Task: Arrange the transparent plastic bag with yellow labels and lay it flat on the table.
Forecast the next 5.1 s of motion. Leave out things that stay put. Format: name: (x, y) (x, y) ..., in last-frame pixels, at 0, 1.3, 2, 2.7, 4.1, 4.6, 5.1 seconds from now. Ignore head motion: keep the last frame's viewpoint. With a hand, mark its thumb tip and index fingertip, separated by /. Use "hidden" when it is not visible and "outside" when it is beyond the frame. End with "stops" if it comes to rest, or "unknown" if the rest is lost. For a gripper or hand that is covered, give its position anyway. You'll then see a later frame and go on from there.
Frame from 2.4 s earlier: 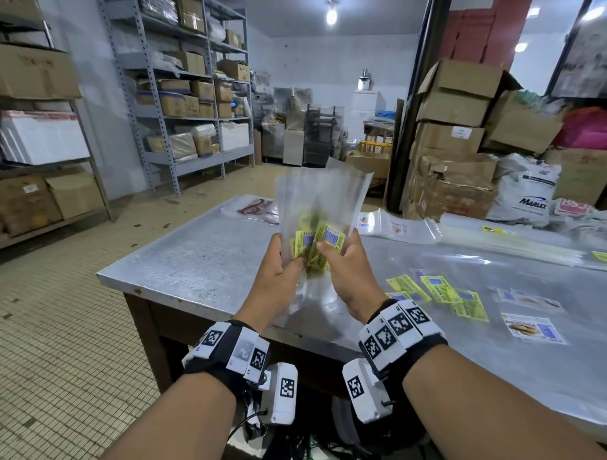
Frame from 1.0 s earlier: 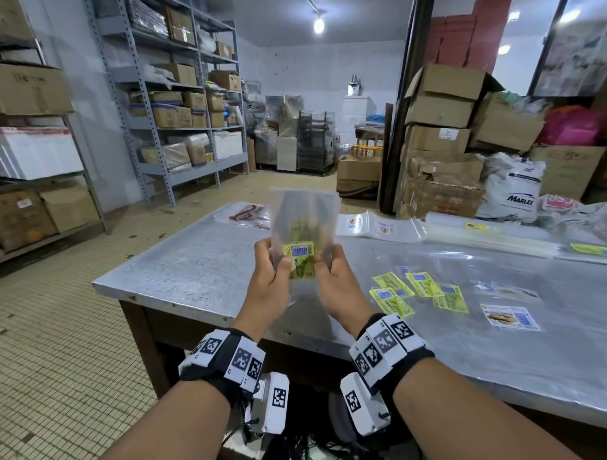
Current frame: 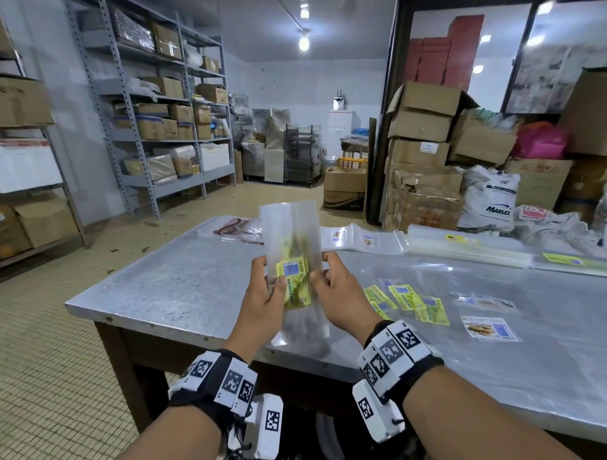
clear bag with yellow label: (376, 309) (378, 306) (359, 276) (307, 274) hidden hidden hidden
right hand: (313, 267)/(310, 261) (376, 300)/(379, 291) (362, 260)/(356, 254) (318, 257)/(317, 259) (305, 271)/(305, 265) (353, 282)/(357, 280) (381, 304)/(391, 295)

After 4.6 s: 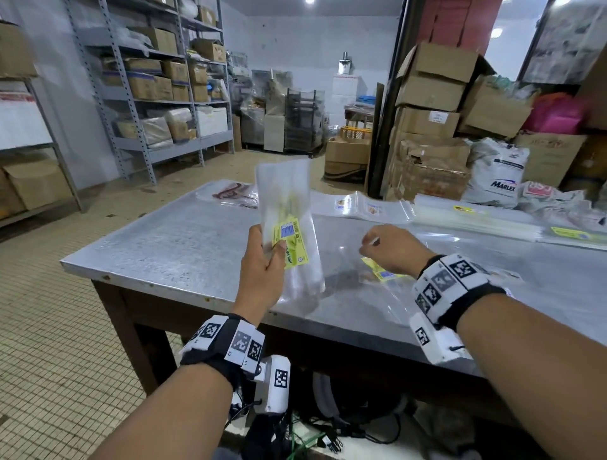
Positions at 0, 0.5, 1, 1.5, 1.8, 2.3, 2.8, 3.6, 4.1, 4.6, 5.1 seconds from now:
stack of clear bags with yellow labels: (289, 232) (292, 237) (326, 234) (324, 239) stops
clear bag with yellow label: (381, 268) (382, 253) (399, 262) (389, 256) (391, 263) (379, 283) (379, 283) (379, 283) (399, 255) (429, 271) (417, 275)
clear bag with yellow label: hidden hidden hidden hidden hidden hidden (408, 283) (398, 296) (417, 273) (453, 286) (439, 285)
left hand: (282, 240)/(279, 233) (283, 243)/(277, 234) (319, 245)/(315, 232) (317, 248)/(314, 234) stops
right hand: (360, 247)/(363, 246) (386, 271)/(396, 263) (402, 275)/(416, 251) (395, 265)/(398, 240) (396, 277)/(397, 236) (386, 264)/(396, 245) (419, 276)/(409, 262) (381, 287)/(396, 280) (406, 259)/(410, 254) (440, 279)/(447, 269) (425, 279)/(423, 253)

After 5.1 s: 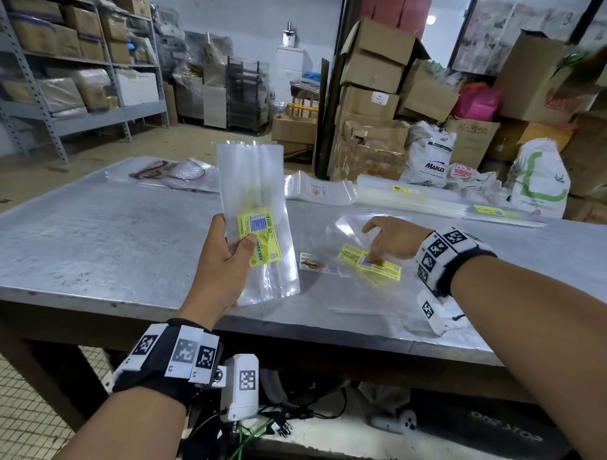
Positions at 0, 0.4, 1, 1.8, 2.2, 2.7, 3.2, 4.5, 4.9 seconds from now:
stack of clear bags with yellow labels: (258, 225) (258, 225) (259, 225) (259, 225) (260, 225) (256, 227) (265, 230) (266, 214) (265, 199)
clear bag with yellow label: (358, 257) (353, 240) (345, 232) (342, 238) (348, 192) (292, 182) hidden hidden hidden
clear bag with yellow label: (378, 267) (368, 251) (362, 245) (361, 253) (360, 213) (290, 215) hidden hidden hidden
left hand: (253, 235)/(249, 222) (253, 235)/(249, 223) (252, 236)/(249, 221) (253, 236)/(249, 222) (253, 235)/(248, 223) (253, 236)/(251, 222) (258, 235)/(253, 216) (251, 223)/(237, 206) (247, 216)/(244, 200)
right hand: (365, 261)/(364, 234) (361, 239)/(363, 235) (351, 231)/(344, 214) (351, 233)/(349, 225) (361, 189)/(359, 181) (306, 195)/(302, 191) (285, 212)/(292, 195) (282, 216)/(281, 209) (284, 210)/(285, 213)

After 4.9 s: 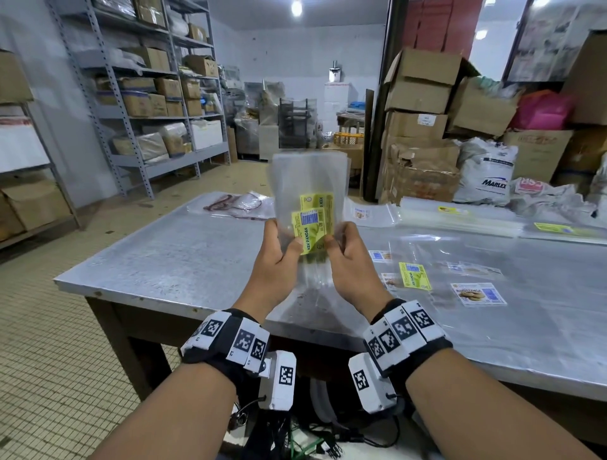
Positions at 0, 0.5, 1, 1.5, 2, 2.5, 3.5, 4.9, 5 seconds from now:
stack of clear bags with yellow labels: (311, 224) (315, 236) (318, 250) (320, 252) (322, 253) (314, 251) (320, 233) (324, 239) (331, 231)
clear bag with yellow label: (414, 276) (414, 276) (414, 276) (414, 278) (405, 283) (384, 241) hidden hidden hidden
left hand: (296, 238)/(294, 226) (305, 248)/(300, 235) (307, 258)/(306, 249) (311, 259)/(310, 249) (311, 260)/(310, 251) (306, 259)/(304, 248) (306, 243)/(308, 223) (316, 251)/(315, 242) (324, 245)/(324, 233)
right hand: (327, 233)/(328, 236) (329, 245)/(329, 240) (403, 258)/(419, 268) (417, 284)/(437, 284) (412, 292)/(408, 277) (382, 250)/(389, 219) (327, 228)/(333, 221) (338, 249)/(335, 249) (346, 242)/(342, 240)

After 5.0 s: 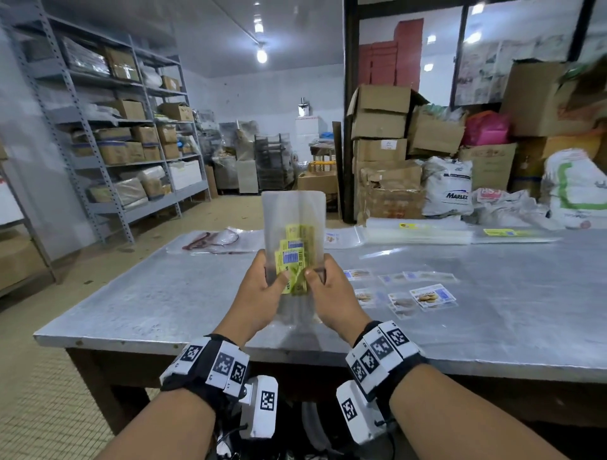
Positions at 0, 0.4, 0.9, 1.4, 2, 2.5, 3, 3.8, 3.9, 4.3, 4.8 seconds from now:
stack of clear bags with yellow labels: (294, 257) (344, 221) (500, 260) (581, 252) outside (576, 200) (549, 183) (515, 223) (514, 225) (510, 233) (514, 230)
left hand: (289, 270)/(287, 259) (343, 240)/(342, 224) (472, 263)/(479, 250) (554, 246)/(549, 233) (551, 210)/(548, 206) (512, 209)/(511, 200) (503, 192)/(500, 182) (480, 227)/(476, 212) (481, 229)/(473, 215) (481, 232)/(467, 226) (494, 219)/(480, 217)
right hand: (308, 266)/(305, 264) (368, 245)/(370, 244) (553, 239)/(589, 221) outside outside outside outside (557, 219)/(559, 208) (554, 223)/(557, 211) (551, 230)/(556, 226) (551, 207)/(553, 212)

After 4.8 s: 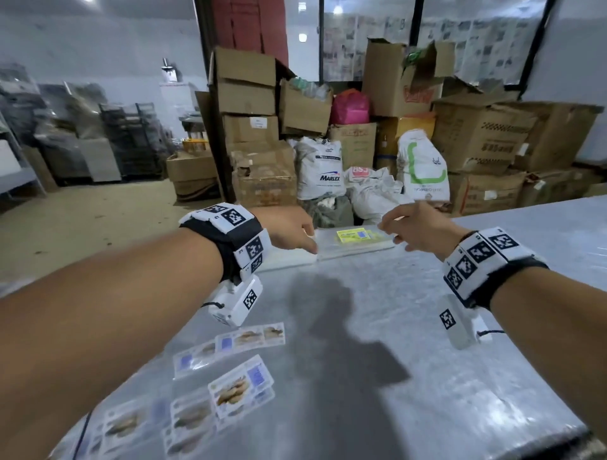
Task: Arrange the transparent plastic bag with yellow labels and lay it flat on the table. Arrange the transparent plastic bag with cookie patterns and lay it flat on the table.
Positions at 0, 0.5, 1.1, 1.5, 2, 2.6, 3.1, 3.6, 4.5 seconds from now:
clear bag with cookie label: (241, 386) (241, 386) (241, 386) (241, 386) (216, 389) (232, 394) (231, 390) (239, 368) (347, 411)
left hand: (320, 249)/(308, 243) outside/(151, 402) outside/(139, 439) outside/(142, 441) (186, 437)/(147, 414) (191, 450)/(169, 391) (174, 432)/(166, 395) (185, 405)/(181, 386) (215, 410)/(205, 368)
right hand: (380, 226)/(383, 231) (235, 430)/(262, 402) (208, 449)/(240, 423) (234, 437)/(266, 406) (243, 424)/(266, 419) (255, 416)/(292, 430) (251, 427)/(274, 383) (256, 418)/(289, 351) (370, 371)/(376, 332)

